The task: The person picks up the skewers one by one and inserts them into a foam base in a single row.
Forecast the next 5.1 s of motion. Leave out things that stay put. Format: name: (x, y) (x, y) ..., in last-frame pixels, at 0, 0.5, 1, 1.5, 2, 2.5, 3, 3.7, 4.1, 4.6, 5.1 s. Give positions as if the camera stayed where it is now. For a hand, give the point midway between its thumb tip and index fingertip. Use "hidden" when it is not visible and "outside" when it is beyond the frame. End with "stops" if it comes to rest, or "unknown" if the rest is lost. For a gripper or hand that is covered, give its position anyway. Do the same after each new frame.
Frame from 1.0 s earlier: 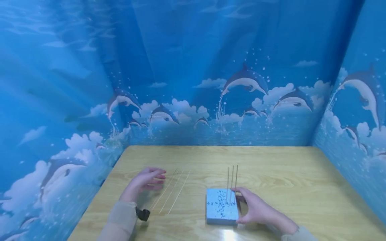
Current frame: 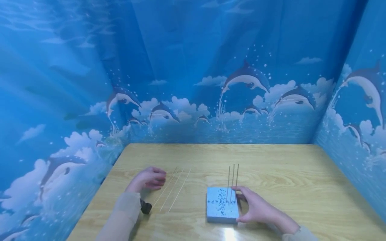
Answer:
thin wooden skewer: (165, 187) (165, 187) (165, 186) (165, 186) (163, 186) (167, 179) (187, 176) (208, 174) (213, 174) (220, 179) (222, 180)
left hand: (164, 176) (166, 179) (166, 181) (165, 181) (164, 180) (170, 169) (189, 168) (208, 171) (214, 172) (221, 175) (223, 177)

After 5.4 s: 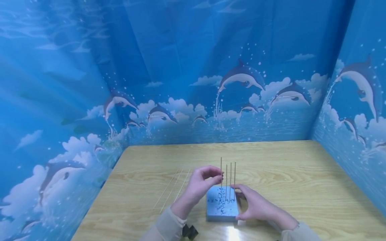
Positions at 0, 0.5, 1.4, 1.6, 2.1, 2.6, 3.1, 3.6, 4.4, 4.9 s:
left hand: (223, 176) (222, 177) (222, 179) (222, 179) (222, 180) (224, 181) (224, 182) (224, 182) (224, 180) (204, 171)

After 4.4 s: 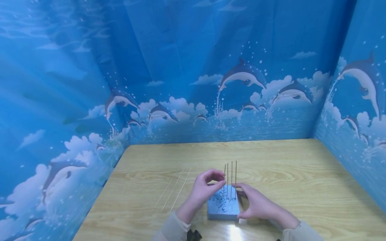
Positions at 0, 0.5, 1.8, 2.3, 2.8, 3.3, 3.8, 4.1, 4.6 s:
left hand: (225, 179) (205, 170) (169, 175) (168, 180) (169, 183) (169, 184) (168, 184) (167, 183) (171, 179)

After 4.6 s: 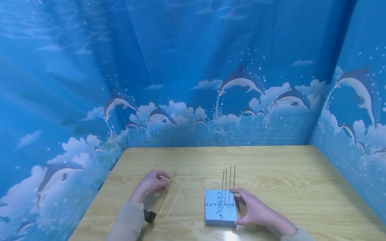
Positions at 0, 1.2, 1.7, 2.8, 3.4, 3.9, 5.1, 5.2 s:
thin wooden skewer: (165, 190) (192, 170) (207, 179) (217, 184) (218, 184) stops
left hand: (168, 183) (193, 172) (208, 179) (218, 183) (219, 183) (219, 185) stops

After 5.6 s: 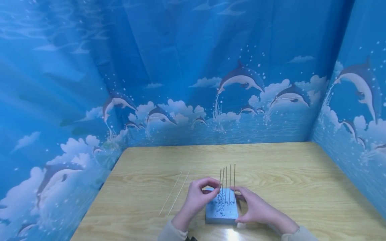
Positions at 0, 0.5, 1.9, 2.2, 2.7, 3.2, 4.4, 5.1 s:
left hand: (220, 186) (218, 185) (172, 175) (172, 180) (172, 183) (173, 185) (173, 187) (173, 182)

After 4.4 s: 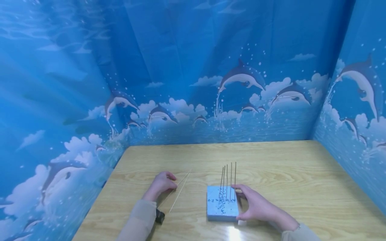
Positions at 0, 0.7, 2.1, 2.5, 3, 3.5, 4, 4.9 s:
thin wooden skewer: (173, 191) (172, 187) (193, 170) (207, 175) (213, 178) (215, 179) stops
left hand: (174, 185) (174, 180) (194, 169) (208, 174) (214, 176) (216, 179) stops

